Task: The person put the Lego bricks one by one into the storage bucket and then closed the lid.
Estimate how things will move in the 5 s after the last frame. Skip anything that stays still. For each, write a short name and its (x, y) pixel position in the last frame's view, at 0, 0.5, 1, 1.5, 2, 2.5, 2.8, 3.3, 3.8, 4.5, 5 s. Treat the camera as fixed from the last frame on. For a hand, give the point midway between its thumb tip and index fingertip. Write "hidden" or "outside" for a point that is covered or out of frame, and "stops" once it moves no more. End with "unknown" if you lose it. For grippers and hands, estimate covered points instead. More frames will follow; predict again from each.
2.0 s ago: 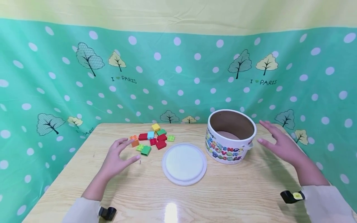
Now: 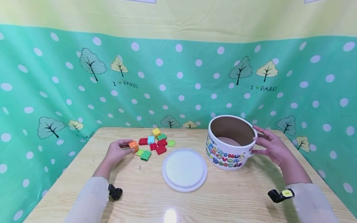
orange Lego brick: (134, 146) (139, 143) (149, 139) (161, 136) (176, 133) (185, 131) (191, 130) (203, 126) (216, 125) (234, 141) (234, 141)
left hand: (130, 146) (134, 143) (145, 139) (157, 135) (173, 133) (183, 131) (188, 129) (200, 126) (214, 124) (218, 123) (206, 121)

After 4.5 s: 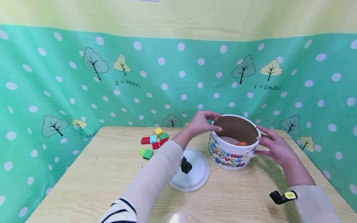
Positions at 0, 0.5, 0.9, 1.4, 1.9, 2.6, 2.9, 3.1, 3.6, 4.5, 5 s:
lime green Lego brick: (143, 151) (143, 151) (143, 151) (143, 151) (143, 151) (143, 151) (143, 151) (142, 151) (141, 152) (145, 149) (151, 146)
left hand: (220, 123) (208, 121) (194, 120) (177, 126) (160, 136) (141, 145) (139, 149) (140, 152) (140, 154) (143, 151) (150, 149)

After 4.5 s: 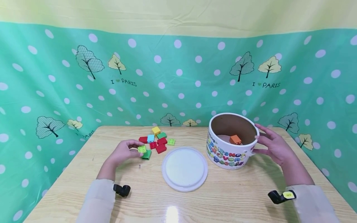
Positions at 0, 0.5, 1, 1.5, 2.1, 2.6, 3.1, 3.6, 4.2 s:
lime green Lego brick: (142, 149) (148, 147) (156, 145) (167, 144) (189, 139) (205, 133) (216, 130) (225, 128) (227, 125)
left hand: (141, 151) (147, 149) (155, 148) (166, 146) (190, 142) (205, 134) (216, 132) (224, 130) (227, 127)

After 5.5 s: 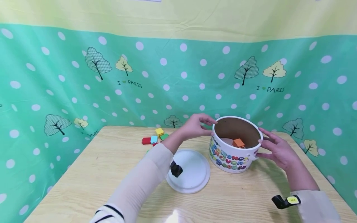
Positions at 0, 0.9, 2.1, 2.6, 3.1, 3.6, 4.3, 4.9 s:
left hand: (214, 129) (190, 131) (160, 140) (150, 145) (148, 150) (149, 154) (149, 156) (149, 158)

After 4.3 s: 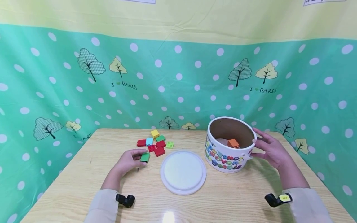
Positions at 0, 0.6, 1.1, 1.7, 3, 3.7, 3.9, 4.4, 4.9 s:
dark green Lego brick: (145, 158) (146, 160) (144, 157) (145, 158) (158, 152) (168, 146) (169, 143) (177, 140) (186, 138)
left hand: (144, 158) (144, 160) (142, 157) (143, 157) (157, 153) (167, 146) (169, 144) (177, 141) (186, 139)

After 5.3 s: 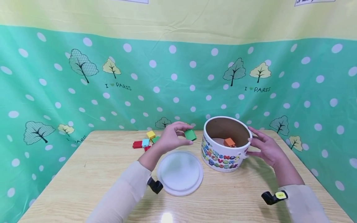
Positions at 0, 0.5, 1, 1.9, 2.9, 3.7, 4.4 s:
dark green Lego brick: (190, 135) (202, 131) (214, 127) hidden hidden hidden hidden
left hand: (191, 135) (204, 132) (216, 128) (222, 125) (182, 124) (145, 134) (134, 142)

